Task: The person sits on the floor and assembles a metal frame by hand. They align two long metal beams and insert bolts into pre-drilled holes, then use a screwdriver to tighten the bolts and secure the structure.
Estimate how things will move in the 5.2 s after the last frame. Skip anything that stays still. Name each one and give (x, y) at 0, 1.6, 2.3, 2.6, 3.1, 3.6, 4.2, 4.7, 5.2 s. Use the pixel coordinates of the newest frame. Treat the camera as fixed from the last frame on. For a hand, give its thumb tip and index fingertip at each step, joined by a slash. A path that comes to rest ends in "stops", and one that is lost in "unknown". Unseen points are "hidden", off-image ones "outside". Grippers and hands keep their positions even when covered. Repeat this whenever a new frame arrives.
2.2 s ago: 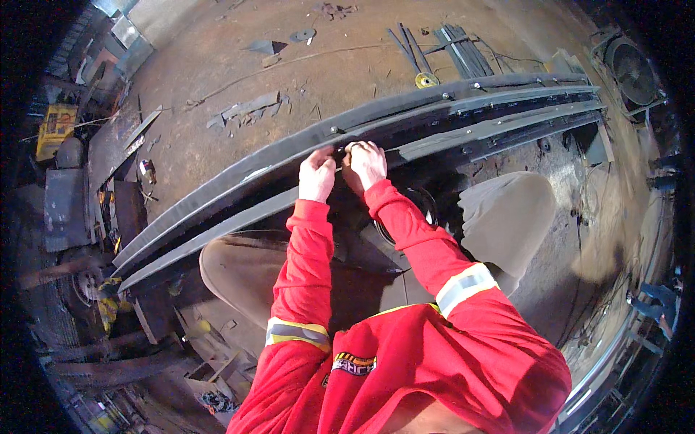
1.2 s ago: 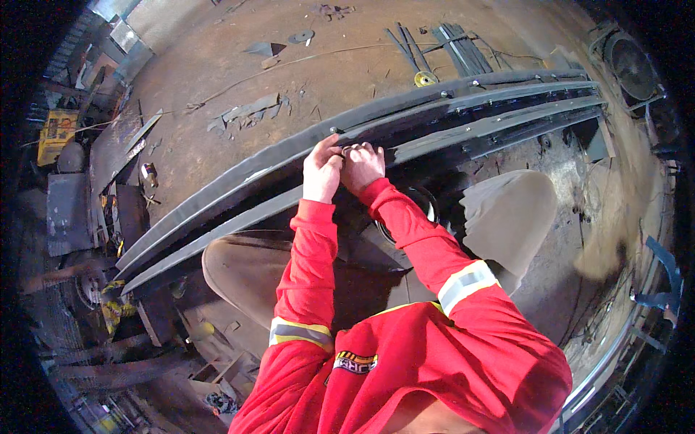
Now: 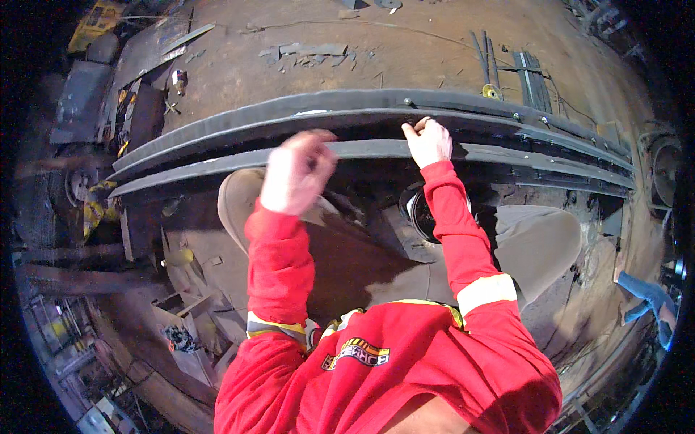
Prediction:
teal-handled screwdriver: hidden (329, 131) (308, 131) (270, 163) (302, 140) stops
black and chrome socket tool: hidden hidden (350, 121) (350, 121) (327, 103) (300, 84) hidden hidden (317, 101)
long metal beam with bolted gray strips: (364, 130) (364, 130) (364, 130) (364, 130) (364, 130) (410, 127) (358, 130) (365, 126) (367, 126)
left hand: (326, 155)/(329, 139) (319, 116)/(328, 112) (314, 118)/(296, 114) (263, 132)/(257, 132) (362, 114)/(353, 121) (312, 76)/(296, 73) (277, 94)/(292, 94) (304, 106)/(310, 121) (327, 100)/(338, 107)
right hand: (406, 124)/(416, 131) (417, 141)/(424, 135) (417, 141)/(423, 139) (418, 143)/(419, 143) (410, 135)/(415, 138) (409, 139)/(417, 139) (426, 150)/(429, 158) (421, 148)/(421, 155) (419, 150)/(422, 150)

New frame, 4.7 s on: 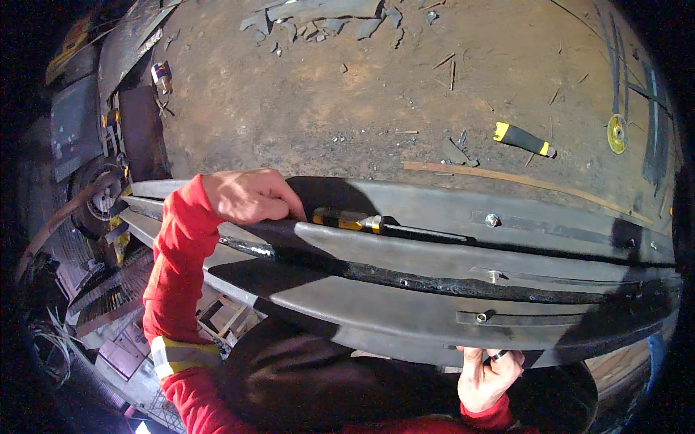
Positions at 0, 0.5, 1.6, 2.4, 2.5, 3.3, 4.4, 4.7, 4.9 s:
yellow and black screwdriver: (367, 224) (367, 224) (442, 156) (432, 150) (411, 139) (226, 73) (295, 282) (308, 309) (308, 309)
black and chrome socket tool: hidden (305, 184) (417, 132) hidden hidden hidden (474, 299) (474, 274) (474, 265)
long metal beam with bolted gray strips: (391, 266) (396, 267) (499, 400) (563, 407) (579, 403) outside outside stops
left hand: (281, 216)/(301, 223) (318, 203)/(348, 194) (418, 164)/(427, 152) (415, 162)/(430, 148) (407, 157)/(428, 142) (267, 89)/(264, 71) (329, 285)/(330, 265) (443, 314)/(420, 286) (467, 285)/(441, 264)
right hand: (470, 336)/(469, 335) (465, 340)/(472, 332) (470, 301)/(474, 304) (462, 300)/(465, 296) (460, 290)/(462, 288) (462, 280)/(468, 274) (459, 310)/(480, 311) (460, 283)/(483, 286) (471, 281)/(483, 281)

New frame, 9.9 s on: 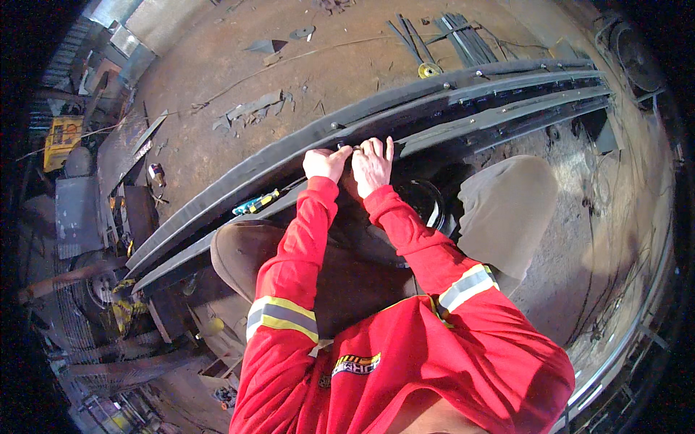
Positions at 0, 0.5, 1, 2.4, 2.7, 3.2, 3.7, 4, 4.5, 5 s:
black and chrome socket tool: (341, 148) (347, 149) (348, 156) (349, 155) (392, 159) (469, 117) (467, 111) (466, 110) (464, 106) (446, 91)
left hand: (348, 147)/(335, 163) (344, 143)/(339, 162) (353, 160)/(347, 173) (358, 166)/(343, 168) (394, 162)/(385, 166) (430, 140)/(424, 132) (335, 147)/(324, 141) (349, 156)/(337, 147) (410, 156)/(397, 156) (440, 90)/(433, 93)
right hand: (355, 156)/(358, 155) (357, 156)/(358, 157) (360, 163)/(363, 158) (360, 167)/(362, 158) (403, 172)/(404, 162) (464, 125)/(474, 121) (462, 120)/(472, 113) (460, 120)/(471, 114) (456, 112)/(465, 114) (443, 100)/(450, 97)

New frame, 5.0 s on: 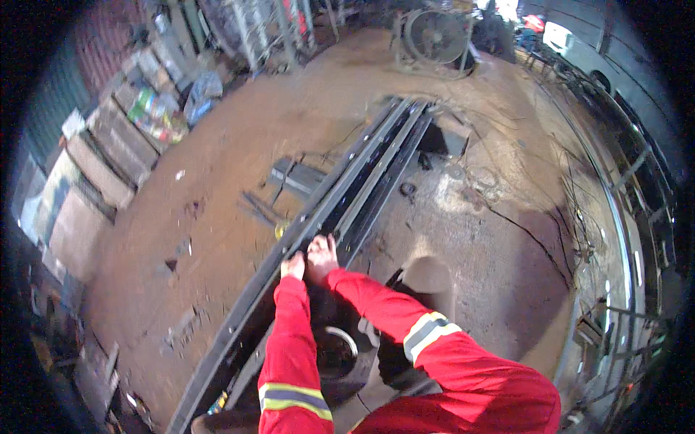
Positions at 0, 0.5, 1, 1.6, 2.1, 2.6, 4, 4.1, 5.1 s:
black and chrome socket tool: (305, 251) (322, 257) (315, 262) (317, 258) (323, 254) (322, 255) (330, 256) (330, 256) (324, 253)
left hand: (301, 252)/(300, 256) (318, 255)/(310, 270) (292, 283)/(290, 288) (302, 300)/(300, 301) (309, 298)/(306, 299) stops
right hand: (306, 260)/(311, 252) (325, 257)/(327, 257) (314, 265)/(326, 267) (314, 263)/(321, 255) (320, 259)/(331, 256) (317, 258)/(325, 254) (330, 264)/(333, 255) (329, 264)/(333, 255) (319, 257)/(325, 249)

